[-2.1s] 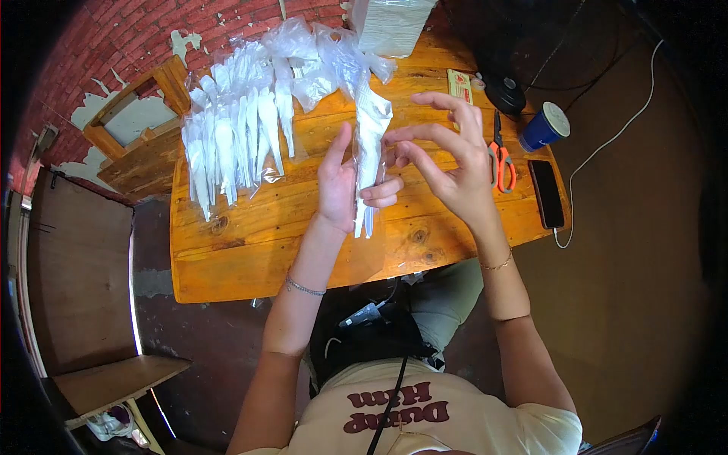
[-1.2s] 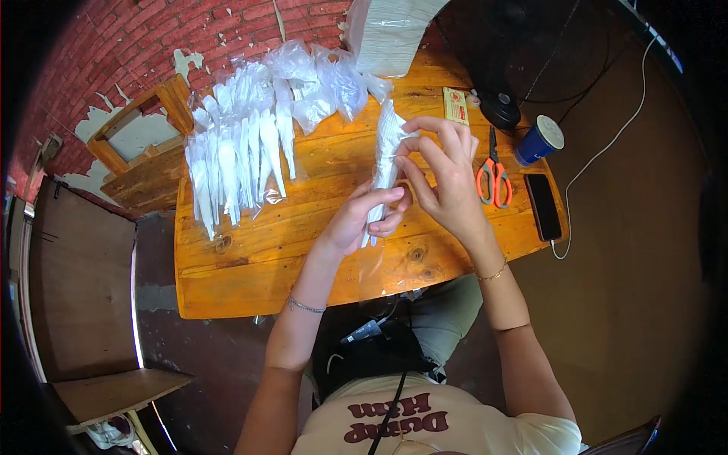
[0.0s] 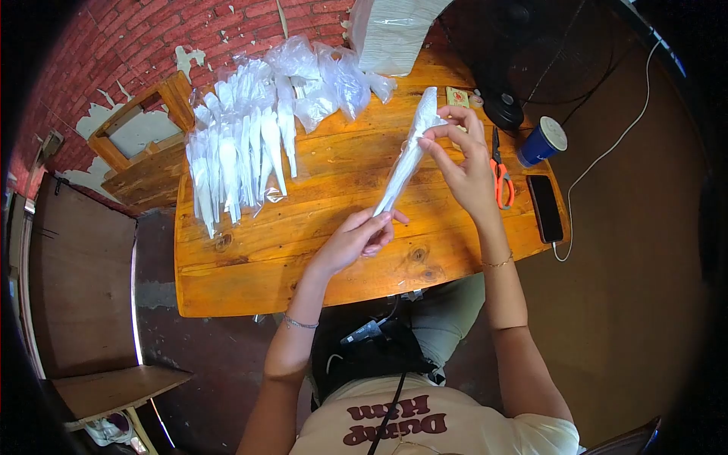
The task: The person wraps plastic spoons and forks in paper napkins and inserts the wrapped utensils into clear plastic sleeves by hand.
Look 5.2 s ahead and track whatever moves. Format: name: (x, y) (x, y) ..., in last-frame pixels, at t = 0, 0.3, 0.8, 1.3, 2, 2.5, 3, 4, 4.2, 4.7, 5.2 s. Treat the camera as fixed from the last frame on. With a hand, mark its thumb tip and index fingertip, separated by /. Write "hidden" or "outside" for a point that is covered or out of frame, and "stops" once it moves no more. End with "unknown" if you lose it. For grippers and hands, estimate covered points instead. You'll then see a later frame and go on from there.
napkin-wrapped utensils in clear sleeve: (411, 154) (399, 159) (393, 163) (387, 164) (392, 162) (395, 164) (417, 138) (385, 173) (375, 181) (371, 187) (371, 190)
left hand: (389, 215)/(403, 221) (397, 189)/(412, 192) (392, 192)/(405, 197) (389, 187)/(401, 191) (392, 190)/(402, 187) (397, 196)/(405, 199) (383, 221)/(393, 213) (377, 179)/(396, 196) (363, 186)/(389, 202) (360, 182)/(379, 212) (357, 190)/(361, 226)
right hand: (424, 146)/(433, 141) (406, 162)/(418, 155) (407, 166)/(414, 154) (407, 165)/(417, 155) (402, 186)/(400, 178) (411, 166)/(414, 155) (440, 126)/(447, 120) (419, 166)/(424, 160) (427, 160)/(430, 158) (389, 185)/(394, 176) (406, 172)/(408, 152)

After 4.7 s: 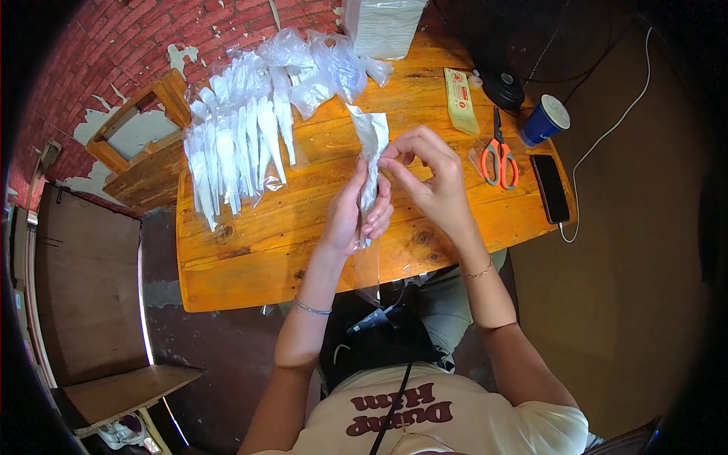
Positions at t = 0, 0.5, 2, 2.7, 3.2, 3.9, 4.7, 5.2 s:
napkin-wrapped utensils in clear sleeve: (370, 168) (370, 171) (439, 165) (430, 159) (434, 152) (426, 163) (445, 151) (417, 158)
left hand: (359, 164)/(379, 194) (356, 172)/(361, 208) (440, 169)/(446, 177) (439, 166)/(441, 171) (429, 170)/(438, 176) (425, 173)/(438, 182) (390, 142)/(444, 181) (380, 150)/(435, 181)
right hand: (387, 165)/(393, 155) (405, 151)/(406, 131) (465, 149)/(456, 129) (456, 152)/(461, 145) (460, 147)/(465, 139) (455, 139)/(462, 134) (479, 110)/(486, 104) (454, 112)/(458, 104)

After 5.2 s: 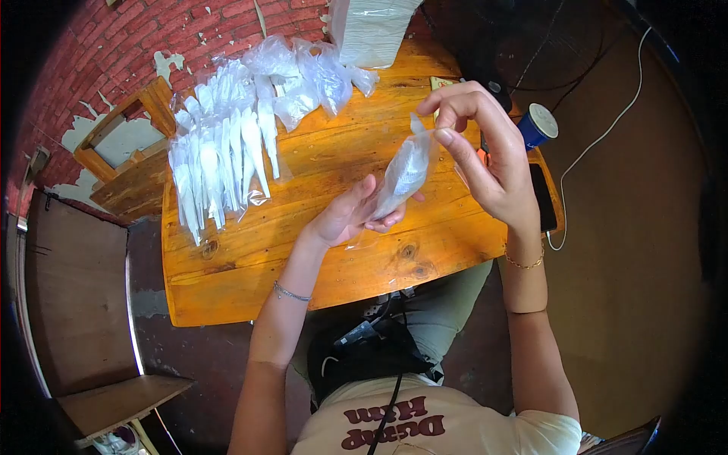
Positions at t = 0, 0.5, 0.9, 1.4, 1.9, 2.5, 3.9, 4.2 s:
napkin-wrapped utensils in clear sleeve: (402, 177) (401, 183) (398, 177) (388, 153) (389, 153) (382, 148) (186, 91) (207, 60)
left hand: (363, 168)/(420, 198) (377, 183)/(416, 217) (374, 178)/(412, 217) (386, 174)/(375, 177) (386, 173)/(375, 170) (383, 170)/(369, 169) (183, 83)/(185, 89) (205, 55)/(203, 66)
right hand: (439, 132)/(444, 123) (420, 118)/(422, 115) (432, 120)/(427, 118) (443, 114)/(445, 108) (422, 130)/(427, 121) (410, 129)/(414, 125) (432, 168)/(432, 161) (431, 168)/(433, 161)

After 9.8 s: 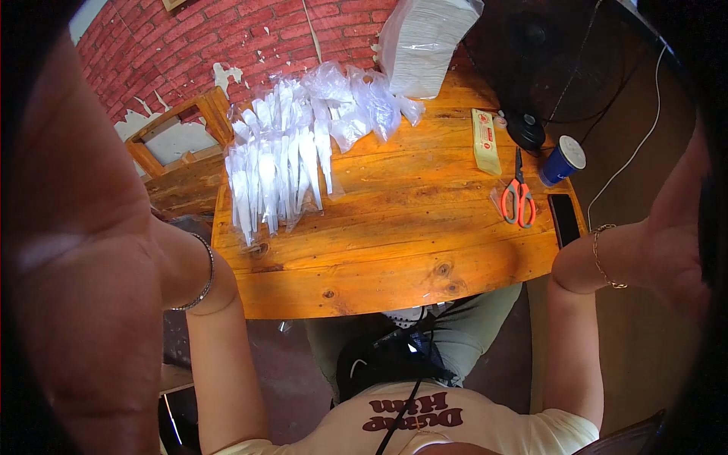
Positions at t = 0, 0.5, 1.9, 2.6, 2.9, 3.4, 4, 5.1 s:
right hand: (699, 202)/(695, 172) (700, 207)/(694, 172) (434, 313)/(431, 297) (486, 247)/(485, 244) (516, 176)/(520, 173) (455, 156)/(459, 154) (346, 117)/(353, 111) (351, 98)/(354, 98)

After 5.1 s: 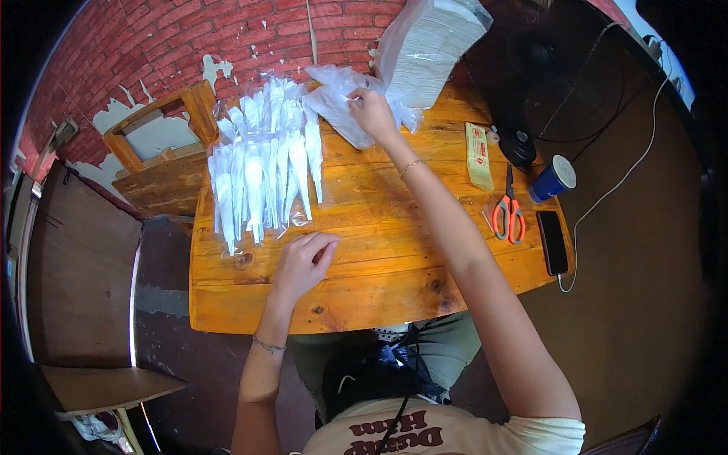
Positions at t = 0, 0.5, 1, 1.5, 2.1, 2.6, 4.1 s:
white plastic spoon: hidden hidden (390, 133) (397, 156) (405, 166) (407, 167) (491, 200)
white paper napkin: hidden hidden hidden hidden hidden outside (423, 199)
left hand: (335, 245)/(336, 241) (362, 151)/(344, 114) (367, 151)/(366, 148) (370, 171)/(373, 161) (373, 176)/(380, 168) (374, 176)/(383, 167) (418, 218)/(424, 217)
right hand: (348, 103)/(351, 104) (375, 98)/(376, 96) outside (451, 10)/(447, 3) (459, 12)/(459, 9) outside (480, 201)/(482, 212)

